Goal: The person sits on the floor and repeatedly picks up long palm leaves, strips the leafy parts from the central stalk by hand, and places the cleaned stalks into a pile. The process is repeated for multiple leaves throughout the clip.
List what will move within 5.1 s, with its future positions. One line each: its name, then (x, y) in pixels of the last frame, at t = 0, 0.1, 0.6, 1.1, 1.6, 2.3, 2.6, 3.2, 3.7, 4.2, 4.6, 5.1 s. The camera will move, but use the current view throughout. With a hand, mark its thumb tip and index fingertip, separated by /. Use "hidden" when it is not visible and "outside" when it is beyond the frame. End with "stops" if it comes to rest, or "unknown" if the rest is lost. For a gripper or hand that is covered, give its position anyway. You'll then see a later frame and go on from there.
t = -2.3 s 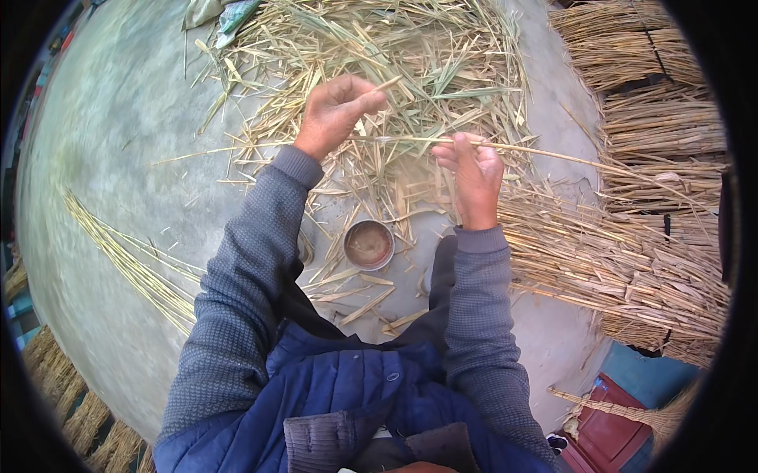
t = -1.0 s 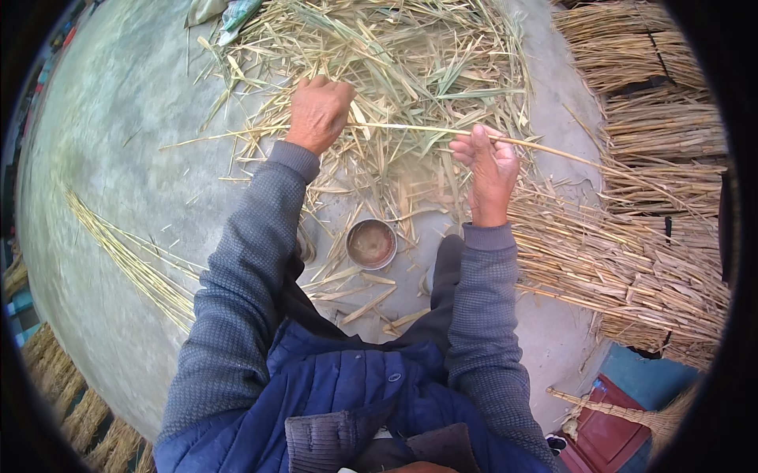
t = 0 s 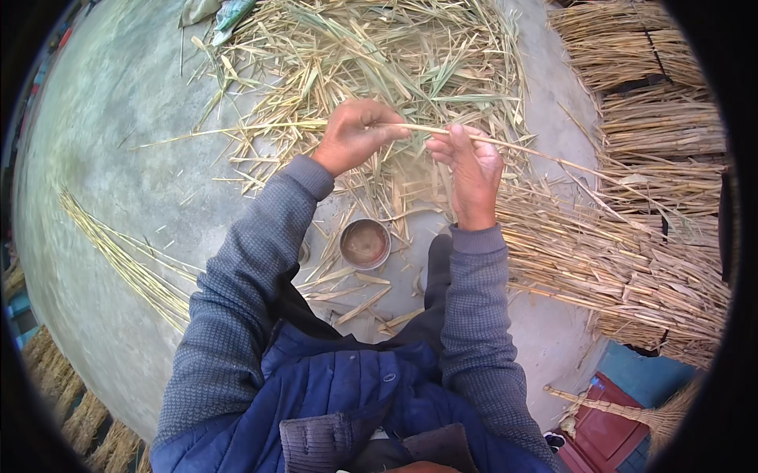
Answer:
long thin reed stalk: (420, 128) (419, 136) (405, 128) (394, 133) (398, 137) (389, 132) (381, 123) (382, 137) (371, 118) (368, 125) (370, 132) (358, 128)
left hand: (399, 123)/(394, 116) (366, 87)/(362, 88) (379, 134)/(368, 127) (391, 139)/(380, 132) (393, 113)/(388, 113) (404, 137)/(396, 131) (355, 126)/(346, 120) (356, 73)/(350, 76) (392, 123)/(383, 119) (388, 136)/(380, 128) (371, 91)/(368, 92) (398, 131)/(390, 123)
right hand: (460, 127)/(450, 129) (463, 129)/(457, 133) (450, 125)/(444, 127) (455, 129)/(446, 133) (440, 130)/(429, 135) (438, 124)/(429, 132) (470, 130)/(464, 127) (453, 132)/(446, 133) (449, 128)/(445, 126) (454, 131)/(451, 128) (456, 133)/(452, 131) (441, 127)/(438, 125)

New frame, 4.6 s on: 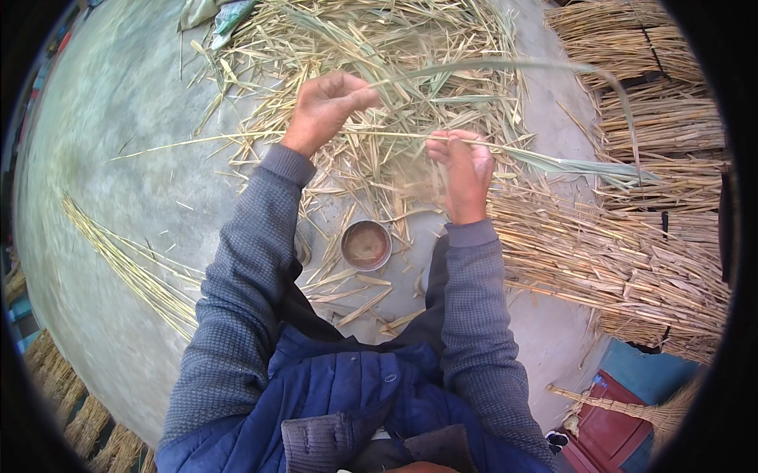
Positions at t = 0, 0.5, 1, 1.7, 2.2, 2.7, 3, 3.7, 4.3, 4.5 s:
long thin reed stalk: (370, 134) (358, 130) (351, 135) (349, 138) (331, 124) (329, 135) (324, 130) (311, 151) (303, 129) (299, 129)
left hand: (370, 93)/(367, 94) (397, 133)/(390, 125) (405, 146)/(395, 136) (346, 85)/(332, 73) (362, 125)/(352, 120) (394, 109)/(391, 111) (349, 94)/(337, 80) (408, 146)/(401, 136) (386, 114)/(377, 100) (394, 129)/(384, 126)
right hand: (455, 134)/(451, 132) (440, 128)/(437, 126) (452, 132)/(450, 130) (449, 135)/(445, 132) (464, 127)/(454, 129) (441, 136)/(438, 133) (446, 132)/(443, 130) stops

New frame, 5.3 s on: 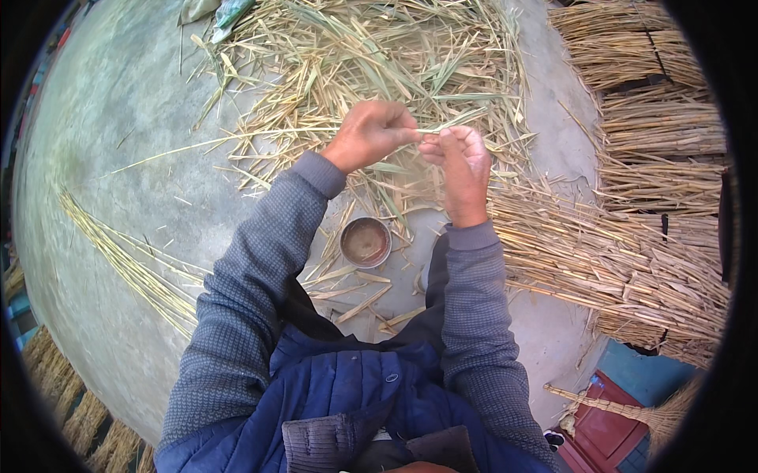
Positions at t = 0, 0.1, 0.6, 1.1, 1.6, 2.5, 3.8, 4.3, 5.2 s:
long thin reed stalk: (298, 130) (297, 132) (287, 122) (285, 127) (281, 128) (183, 194) hidden hidden hidden
long thin reed stalk: hidden hidden hidden hidden hidden hidden (605, 201) (598, 204) (562, 162)
left hand: (415, 137)/(408, 131) (414, 126)/(407, 124) (394, 112)/(388, 115) (382, 129)/(379, 126) (373, 132)/(366, 128) (316, 188)/(302, 184) (214, 280)/(207, 271) (208, 278)/(200, 272) (396, 151)/(393, 120)
right hand: (446, 131)/(442, 130) (443, 132)/(442, 131) (435, 122)/(444, 108) (455, 117)/(444, 116) (468, 118)/(457, 129) (328, 186)/(324, 174) (581, 194)/(581, 196) (581, 191)/(579, 191) (564, 152)/(555, 143)

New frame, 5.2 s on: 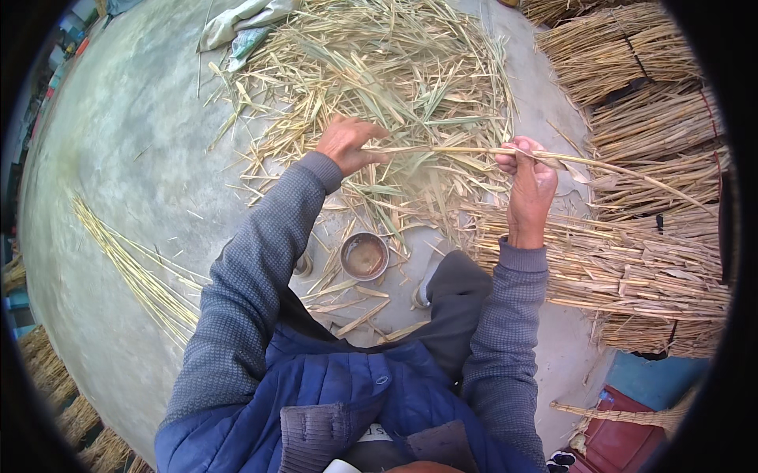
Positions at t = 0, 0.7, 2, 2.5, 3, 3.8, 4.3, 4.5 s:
long thin reed stalk: (527, 154) (489, 147) (450, 136) (434, 139) (438, 140) (425, 139) (429, 145) (427, 145)
left hand: (384, 159)/(382, 134) (350, 126)/(341, 107) (323, 119)/(322, 119) (333, 144)/(332, 137) (306, 103)/(307, 108) (362, 148)/(359, 143) (328, 112)/(329, 115) (311, 100)/(313, 104)
right hand: (526, 144)/(520, 140) (477, 136)/(471, 140) (447, 126)/(441, 132) (456, 130)/(448, 137) (457, 130)/(450, 138) (447, 133)/(443, 134) (447, 143)/(444, 141) (452, 142)/(448, 141)

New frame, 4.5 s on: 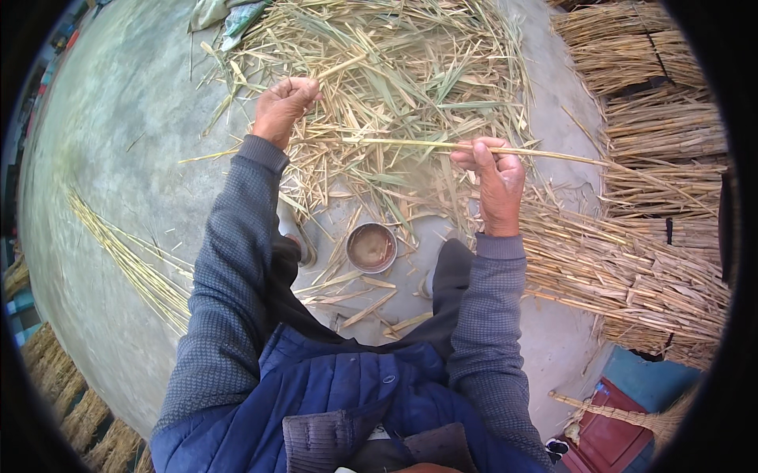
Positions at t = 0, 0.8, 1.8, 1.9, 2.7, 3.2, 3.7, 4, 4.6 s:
long thin reed stalk: (450, 144) (445, 132) (432, 132) (427, 133) (419, 135) (426, 132) (438, 139) (436, 135) (427, 136)
left hand: (313, 86)/(315, 89) (328, 86)/(323, 90) (393, 140)/(388, 127) (409, 142)/(405, 132) (361, 100)/(349, 88) (348, 136)/(336, 128) (375, 106)/(372, 109) (366, 111)/(355, 101) (405, 144)/(399, 138)
right hand: (479, 144)/(473, 140) (471, 131)/(465, 129) (478, 129)/(469, 132) (470, 127)/(461, 133) (483, 131)/(474, 139) (497, 130)/(487, 138) (482, 133)/(472, 133) (483, 132)/(473, 133) (474, 135)/(468, 131)

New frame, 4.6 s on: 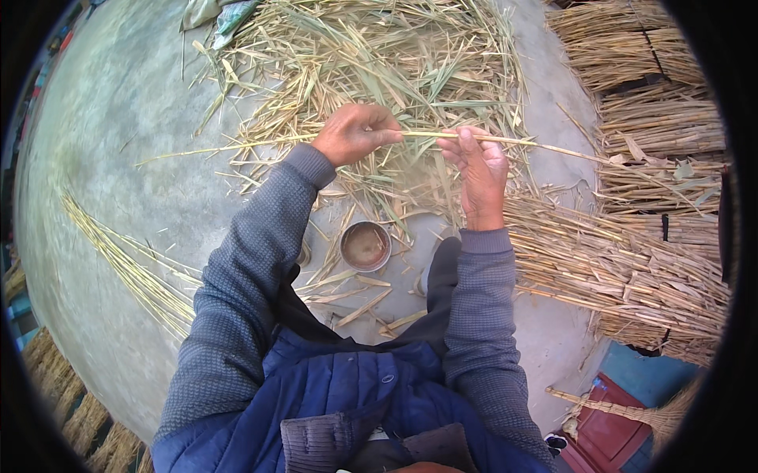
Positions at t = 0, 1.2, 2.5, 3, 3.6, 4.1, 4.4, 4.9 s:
long thin reed stalk: (420, 134) (420, 132) (405, 130) (398, 137) (396, 137) (394, 133) (394, 139) (391, 127)
left hand: (398, 142)/(392, 135) (377, 113)/(365, 99) (398, 137)/(391, 126) (349, 140)/(344, 131) (400, 140)/(392, 137) (374, 129)/(369, 129) (333, 97)/(325, 99) (366, 124)/(362, 125)
right hand: (468, 131)/(462, 128) (455, 125)/(446, 134) (446, 129)/(444, 126) (474, 129)/(462, 137) (458, 133)/(449, 132) (467, 129)/(455, 133) (470, 130)/(459, 137) (472, 123)/(459, 139)

